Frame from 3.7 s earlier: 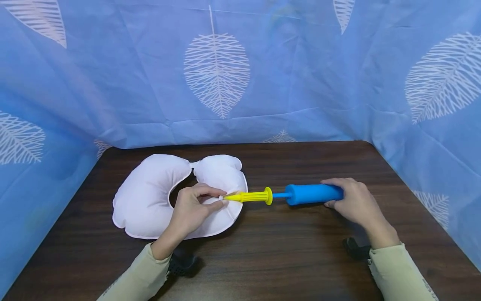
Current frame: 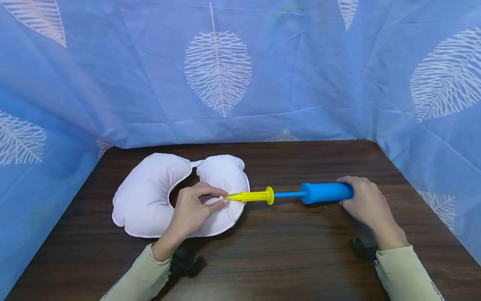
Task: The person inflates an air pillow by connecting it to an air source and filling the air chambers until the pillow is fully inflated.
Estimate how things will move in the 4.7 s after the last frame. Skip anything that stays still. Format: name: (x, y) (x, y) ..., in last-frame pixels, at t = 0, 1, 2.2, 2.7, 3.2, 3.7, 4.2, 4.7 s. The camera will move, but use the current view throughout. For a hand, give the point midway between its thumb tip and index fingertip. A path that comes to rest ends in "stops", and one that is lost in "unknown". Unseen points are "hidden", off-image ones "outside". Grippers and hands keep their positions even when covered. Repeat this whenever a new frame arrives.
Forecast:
blue hand pump with yellow nozzle: (315, 193) (307, 194) (287, 197) (325, 190) (287, 198) stops
right hand: (342, 190) (337, 192) (316, 194) (354, 188) (316, 196) (297, 200) (279, 201) (260, 203)

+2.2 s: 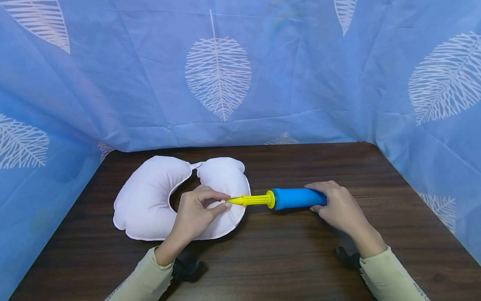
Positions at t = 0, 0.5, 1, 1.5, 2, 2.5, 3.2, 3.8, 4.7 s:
blue hand pump with yellow nozzle: (287, 199) (325, 192) (287, 200) (286, 203) (285, 203) (286, 203) (287, 202) stops
right hand: (316, 196) (354, 190) (316, 198) (297, 202) (279, 203) (260, 205) (259, 204) (260, 204) (263, 207)

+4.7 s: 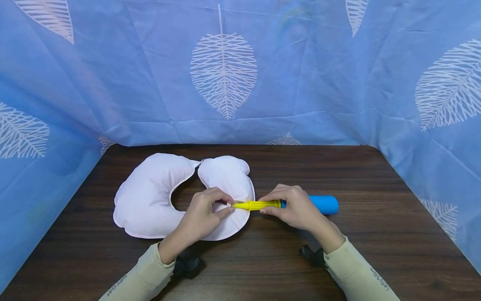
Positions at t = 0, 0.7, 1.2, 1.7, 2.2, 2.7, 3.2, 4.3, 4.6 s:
blue hand pump with yellow nozzle: (292, 205) (294, 206) (294, 205) (293, 207) (294, 208) (313, 197) (355, 209) (382, 217) (382, 217)
right hand: (265, 207) (269, 210) (268, 210) (269, 211) (270, 211) (290, 195) (321, 193) (349, 174) (322, 175)

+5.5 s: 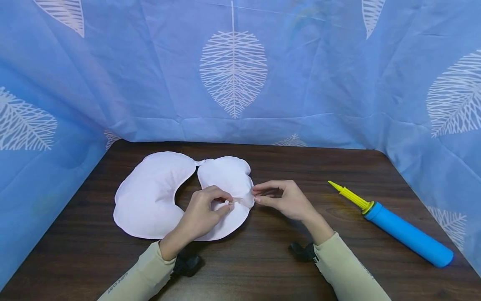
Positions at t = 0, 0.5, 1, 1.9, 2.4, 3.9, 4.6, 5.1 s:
right hand: (261, 195) (252, 198) (248, 202) (247, 204) (247, 205) (243, 206) stops

